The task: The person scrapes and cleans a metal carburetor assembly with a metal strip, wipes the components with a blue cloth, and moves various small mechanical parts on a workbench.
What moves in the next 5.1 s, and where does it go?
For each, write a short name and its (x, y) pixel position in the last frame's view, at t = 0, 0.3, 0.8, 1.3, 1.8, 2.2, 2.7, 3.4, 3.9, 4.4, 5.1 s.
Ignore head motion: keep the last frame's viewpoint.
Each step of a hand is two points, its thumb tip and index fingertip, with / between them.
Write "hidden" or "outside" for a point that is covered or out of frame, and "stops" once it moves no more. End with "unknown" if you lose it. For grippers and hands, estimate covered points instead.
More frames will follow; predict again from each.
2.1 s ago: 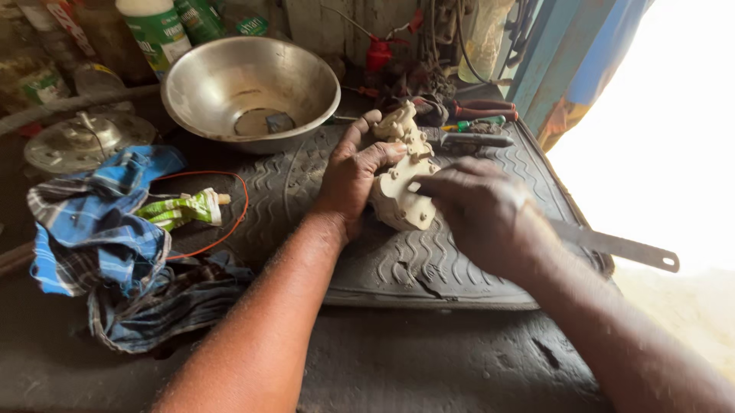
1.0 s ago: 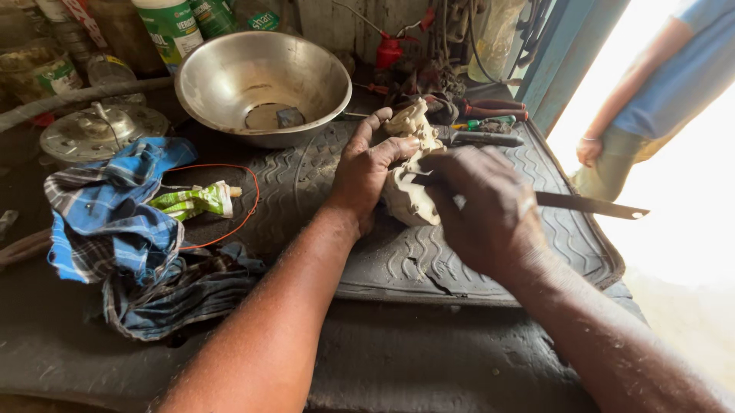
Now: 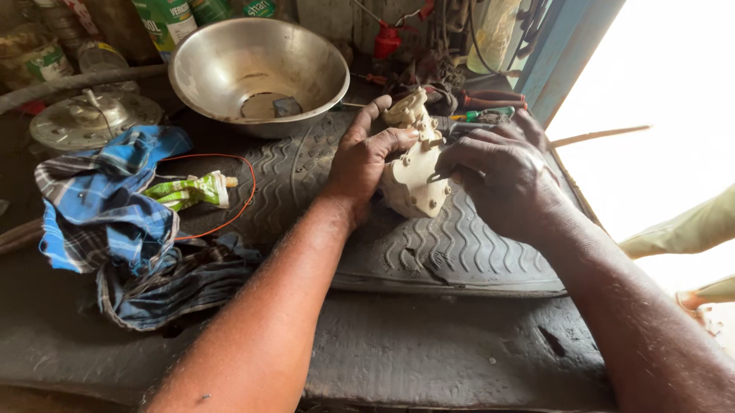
beige metal carburetor assembly: (415, 157) (413, 157) (414, 158) (416, 159) (414, 152) (411, 152) (407, 151) (405, 144) (401, 149) (397, 145) (393, 150)
long flat metal strip: (544, 147) (528, 123) (581, 129) (570, 153) (569, 165) (578, 148) (583, 211) (585, 216) (593, 217) (586, 228) (569, 227)
left hand: (408, 135)/(397, 101) (408, 136)/(397, 99) (407, 137)/(398, 103) (405, 138)/(393, 103) (400, 133)/(382, 103) (395, 128)/(373, 102) (398, 128)/(366, 102) (396, 128)/(368, 100) (393, 122)/(371, 103) (389, 123)/(360, 96) (386, 113)/(354, 101)
right hand: (449, 172)/(441, 171) (452, 185)/(440, 185) (464, 179)/(447, 182) (460, 184)/(450, 184) (461, 189)/(450, 190) (462, 176)/(453, 184) (459, 189)/(451, 185) (452, 183)/(445, 183) (454, 195)/(449, 191) (472, 172)/(464, 170) (450, 196)/(438, 185)

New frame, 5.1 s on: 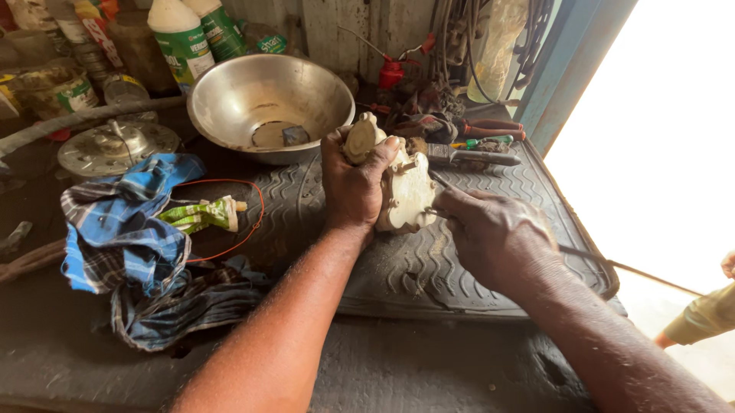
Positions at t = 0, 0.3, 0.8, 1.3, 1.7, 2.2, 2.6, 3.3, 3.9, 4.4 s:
long flat metal strip: (570, 251) (579, 238) (577, 246) (573, 247) (592, 227) (591, 222) (591, 237) (563, 264) (554, 247) (550, 248)
right hand: (453, 220)/(442, 210) (457, 219)/(456, 207) (449, 226)/(451, 218) (448, 220)/(450, 209) (450, 223)/(448, 211) (449, 226)/(444, 216) (448, 229)/(447, 217) (442, 205)/(446, 203) (440, 193)/(445, 187) (438, 191)/(440, 183)

